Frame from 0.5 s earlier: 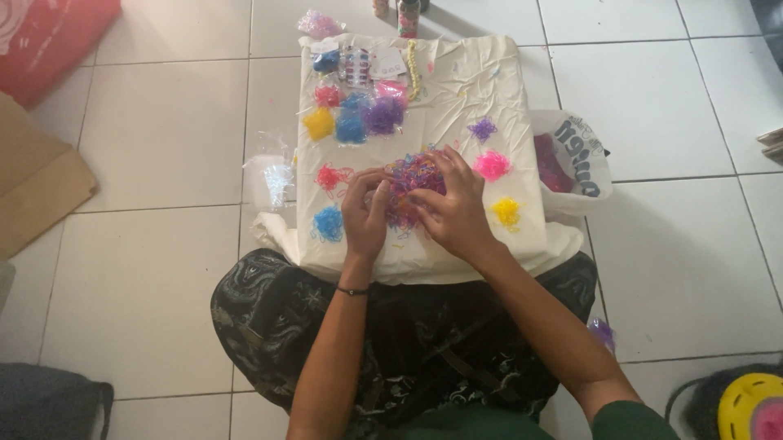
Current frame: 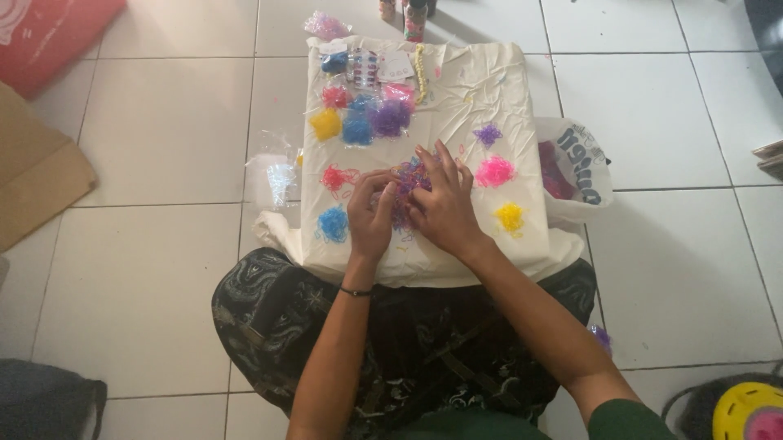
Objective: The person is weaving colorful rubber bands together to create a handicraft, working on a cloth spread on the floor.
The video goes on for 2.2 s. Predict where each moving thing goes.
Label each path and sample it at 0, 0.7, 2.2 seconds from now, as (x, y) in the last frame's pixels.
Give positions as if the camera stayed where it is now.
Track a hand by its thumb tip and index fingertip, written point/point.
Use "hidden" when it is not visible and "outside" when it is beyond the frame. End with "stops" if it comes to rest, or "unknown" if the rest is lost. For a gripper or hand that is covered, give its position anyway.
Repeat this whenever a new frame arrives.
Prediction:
left hand: (390, 184)/(400, 179) (422, 194)/(420, 185) (424, 200)/(425, 191)
right hand: (409, 201)/(412, 199) (428, 200)/(429, 193) (427, 201)/(423, 196)

